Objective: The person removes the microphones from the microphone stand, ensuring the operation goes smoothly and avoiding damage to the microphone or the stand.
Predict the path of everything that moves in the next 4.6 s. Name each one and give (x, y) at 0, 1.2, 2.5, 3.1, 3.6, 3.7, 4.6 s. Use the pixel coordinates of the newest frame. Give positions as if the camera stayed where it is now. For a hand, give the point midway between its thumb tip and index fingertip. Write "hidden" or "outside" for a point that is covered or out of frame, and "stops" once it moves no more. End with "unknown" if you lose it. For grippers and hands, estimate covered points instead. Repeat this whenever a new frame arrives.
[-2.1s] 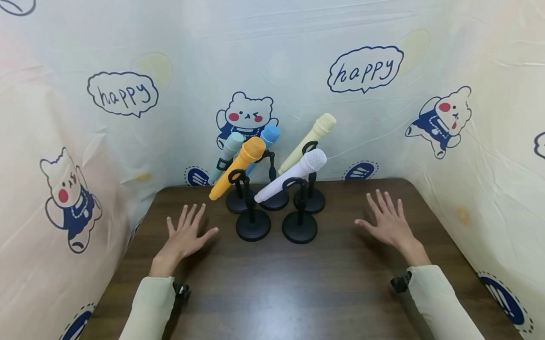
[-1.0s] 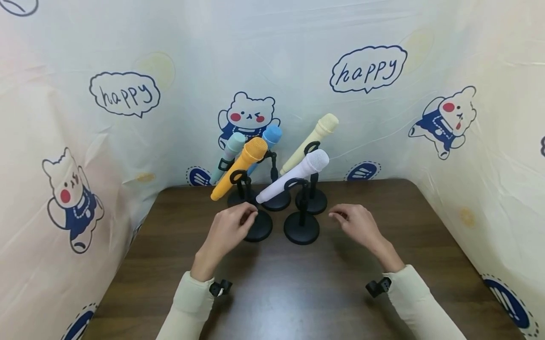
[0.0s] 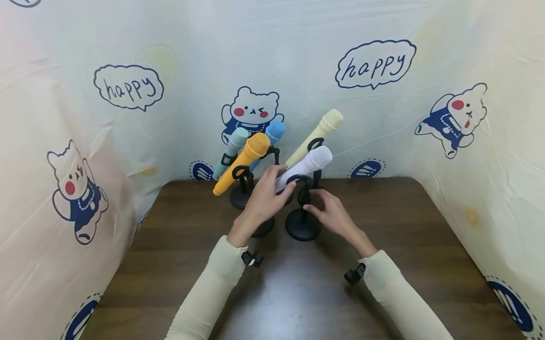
white microphone: (298, 172) (304, 180) (304, 192) (303, 192) (296, 196) (296, 197) (293, 202)
black microphone stand: (304, 209) (308, 219) (307, 233) stops
left hand: (283, 177) (296, 187) (296, 200) (294, 200) (291, 204) stops
right hand: (299, 200) (297, 212) (297, 225) stops

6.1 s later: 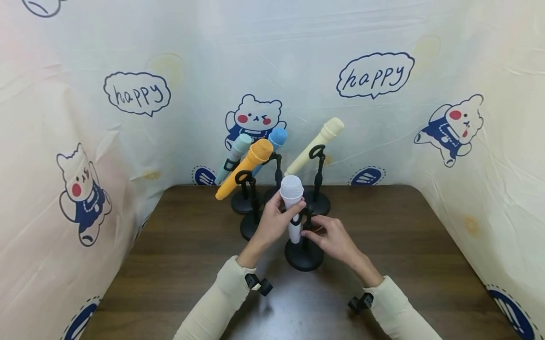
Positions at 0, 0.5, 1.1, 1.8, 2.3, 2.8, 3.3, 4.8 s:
white microphone: (293, 207) (291, 196) (290, 188) (282, 170) (257, 160) (224, 169) (201, 183) (160, 224)
left hand: (293, 197) (290, 188) (290, 177) (281, 154) (255, 139) (223, 147) (201, 161) (161, 203)

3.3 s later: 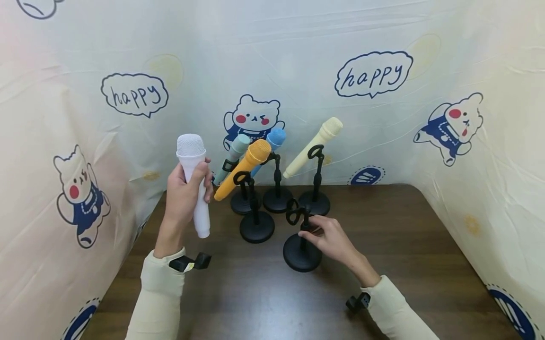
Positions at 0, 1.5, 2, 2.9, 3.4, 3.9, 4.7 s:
white microphone: (197, 185) (158, 225) (157, 230) (157, 241) stops
left hand: (199, 162) (159, 204) (157, 216) (156, 227) (155, 226) (189, 212) (263, 209)

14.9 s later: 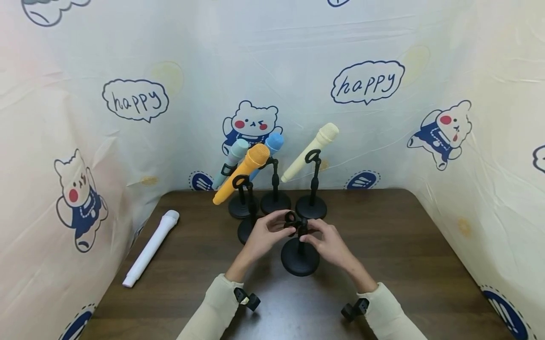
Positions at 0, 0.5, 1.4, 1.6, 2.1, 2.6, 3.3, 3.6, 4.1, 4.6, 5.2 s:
black microphone stand: (301, 244) (302, 244) (302, 244) (303, 244) (309, 244) (321, 238) (344, 227) (358, 221) (377, 215) (394, 210) (404, 207)
left hand: (285, 221) (285, 221) (285, 221) (287, 221) (287, 221) (272, 217) (249, 206) (242, 202) (242, 196) (246, 191) (247, 191)
right hand: (291, 232) (291, 232) (290, 238) (291, 238) (299, 236) (313, 230) (341, 217) (354, 213) (375, 205) (393, 197) (403, 195)

